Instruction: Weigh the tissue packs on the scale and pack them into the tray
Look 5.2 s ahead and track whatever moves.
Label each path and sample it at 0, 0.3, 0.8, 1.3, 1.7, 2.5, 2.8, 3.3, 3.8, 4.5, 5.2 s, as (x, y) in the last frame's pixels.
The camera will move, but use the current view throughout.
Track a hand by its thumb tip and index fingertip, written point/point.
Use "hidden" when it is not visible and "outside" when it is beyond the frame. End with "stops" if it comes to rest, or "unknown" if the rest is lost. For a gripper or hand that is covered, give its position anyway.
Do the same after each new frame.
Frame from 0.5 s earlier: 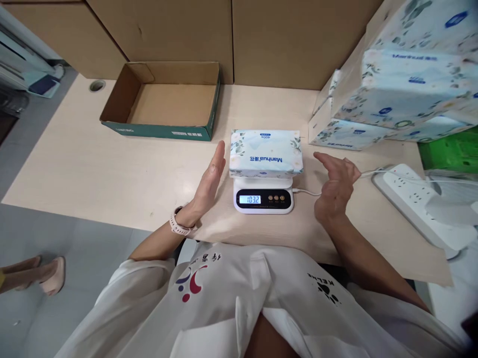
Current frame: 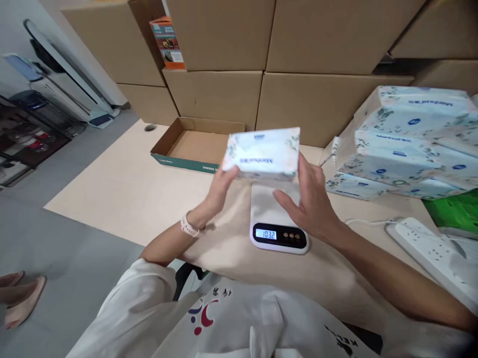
floral Manhua tissue pack: (262, 154) (201, 126) (197, 142) (186, 129) stops
floral Manhua tissue pack: (388, 159) (388, 159) (388, 159) (388, 159) (388, 159) (287, 188) stops
left hand: (237, 164)/(240, 144) (187, 116)/(186, 117) (207, 153)/(216, 138) (205, 137)/(209, 135) (321, 119)/(326, 123) (261, 194)/(270, 176) (239, 186)/(246, 169) (231, 185)/(247, 174) (231, 186)/(249, 174) (231, 187)/(248, 174) (235, 189)/(250, 176)
right hand: (273, 192)/(290, 149) (212, 149)/(219, 122) (215, 167)/(220, 172) (215, 166)/(218, 170) outside (309, 206)/(310, 183) (342, 218)/(340, 191) (356, 228)/(351, 199) (364, 232)/(364, 201) (366, 235)/(363, 201) (361, 234)/(361, 201)

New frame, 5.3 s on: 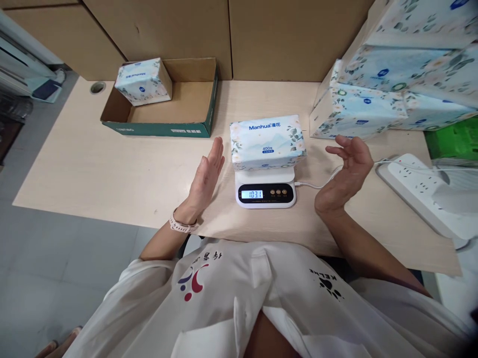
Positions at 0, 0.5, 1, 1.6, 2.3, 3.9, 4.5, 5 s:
floral Manhua tissue pack: (267, 142) (267, 142) (261, 136) (183, 88) (181, 89) (185, 77) stops
floral Manhua tissue pack: (358, 110) (358, 110) (358, 110) (358, 110) (358, 110) (356, 110) (288, 126) (274, 146)
left hand: (202, 151)/(225, 133) (204, 152)/(225, 134) (239, 168)/(241, 128) (171, 89)/(165, 85) (174, 96)/(157, 91) (337, 90)/(338, 95) (237, 120)/(254, 130) (214, 140)/(226, 130)
right hand: (349, 180)/(353, 142) (347, 179)/(348, 140) (273, 168)/(294, 127) (194, 88)/(197, 74) (201, 99)/(198, 70) unknown

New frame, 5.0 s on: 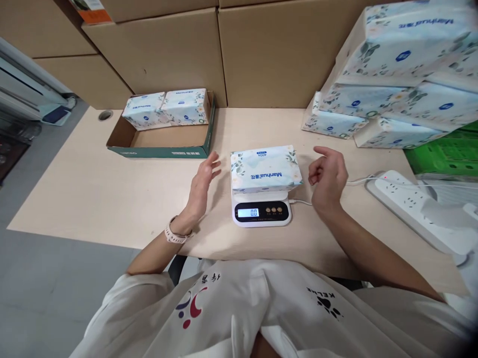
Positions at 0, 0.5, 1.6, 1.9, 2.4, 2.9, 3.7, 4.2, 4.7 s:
floral Manhua tissue pack: (264, 169) (264, 169) (264, 169) (264, 169) (264, 169) (264, 169) (230, 146) (142, 134) (143, 137)
left hand: (211, 164)/(222, 153) (196, 178)/(217, 153) unknown
right hand: (327, 152)/(311, 151) (337, 185)/(330, 157) (333, 195)/(321, 162) (331, 196)/(321, 160) (325, 192)/(327, 150) (319, 193)/(331, 147) (250, 169)/(258, 128) (150, 130)/(157, 136) (165, 138)/(159, 127)

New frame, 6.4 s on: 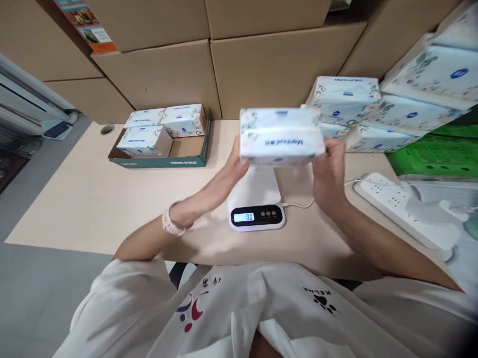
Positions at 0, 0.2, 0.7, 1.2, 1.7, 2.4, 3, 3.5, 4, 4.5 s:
floral Manhua tissue pack: (281, 136) (257, 166) (255, 171) (255, 171) (255, 171) (255, 171) (255, 171) (255, 171) (244, 166) (174, 135)
right hand: (320, 150)/(317, 149) (293, 178)/(286, 174) (322, 189)/(307, 169) (329, 186)/(314, 168) (330, 195)/(312, 174) (323, 194)/(306, 167) (324, 194)/(307, 168) (323, 193)/(307, 163) (263, 176)/(266, 155) (183, 146)/(193, 120)

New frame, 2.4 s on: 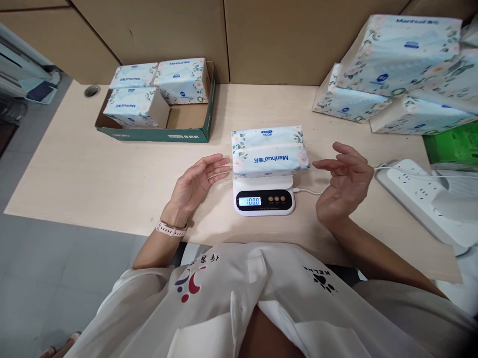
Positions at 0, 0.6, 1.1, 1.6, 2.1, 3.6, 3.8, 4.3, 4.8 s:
floral Manhua tissue pack: (269, 151) (269, 151) (269, 151) (256, 143) (170, 99) (179, 104) stops
floral Manhua tissue pack: (396, 55) (396, 55) (396, 55) (396, 55) (396, 55) (373, 59) (314, 105) (267, 152) (267, 152)
left hand: (207, 160)/(222, 157) (206, 159)/(221, 157) (205, 159)/(219, 158) (227, 163)/(228, 133) (153, 92)/(138, 72) (322, 65)/(336, 59) (258, 129)/(273, 104) (211, 162)/(220, 152) (205, 158)/(214, 157)
right hand: (351, 183)/(332, 147) (351, 182)/(334, 149) (351, 182)/(332, 143) (277, 157)/(281, 131) (180, 114)/(193, 80) (419, 68)/(399, 60) unknown

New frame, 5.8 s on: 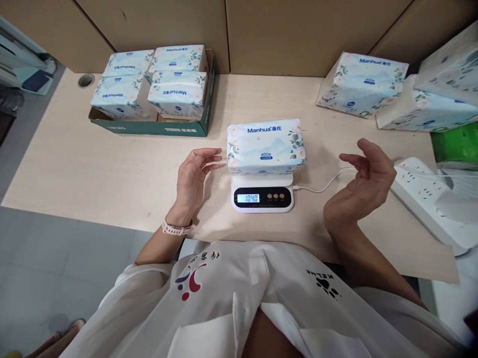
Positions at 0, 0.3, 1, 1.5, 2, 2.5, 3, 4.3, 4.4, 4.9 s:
floral Manhua tissue pack: (266, 146) (266, 146) (266, 146) (266, 146) (207, 48) (157, 41) (161, 36) stops
floral Manhua tissue pack: (362, 85) (362, 85) (362, 85) (362, 85) (362, 85) (362, 85) (356, 83) (267, 152) stops
left hand: (203, 152)/(214, 154) (203, 152)/(214, 154) (205, 153)/(214, 154) (215, 159)/(220, 147) (177, 80)/(183, 48) (135, 31)/(128, 30) (285, 39)/(285, 44) (218, 164)/(247, 153) (211, 153)/(236, 145) (182, 146)/(201, 142)
right hand: (373, 181)/(364, 148) (374, 181)/(361, 149) (368, 180)/(335, 157) (320, 172)/(308, 148) (240, 107)/(255, 45) (185, 53)/(189, 30) (354, 72)/(362, 64) (315, 133)/(287, 128) (323, 130)/(298, 122) (368, 181)/(385, 133)

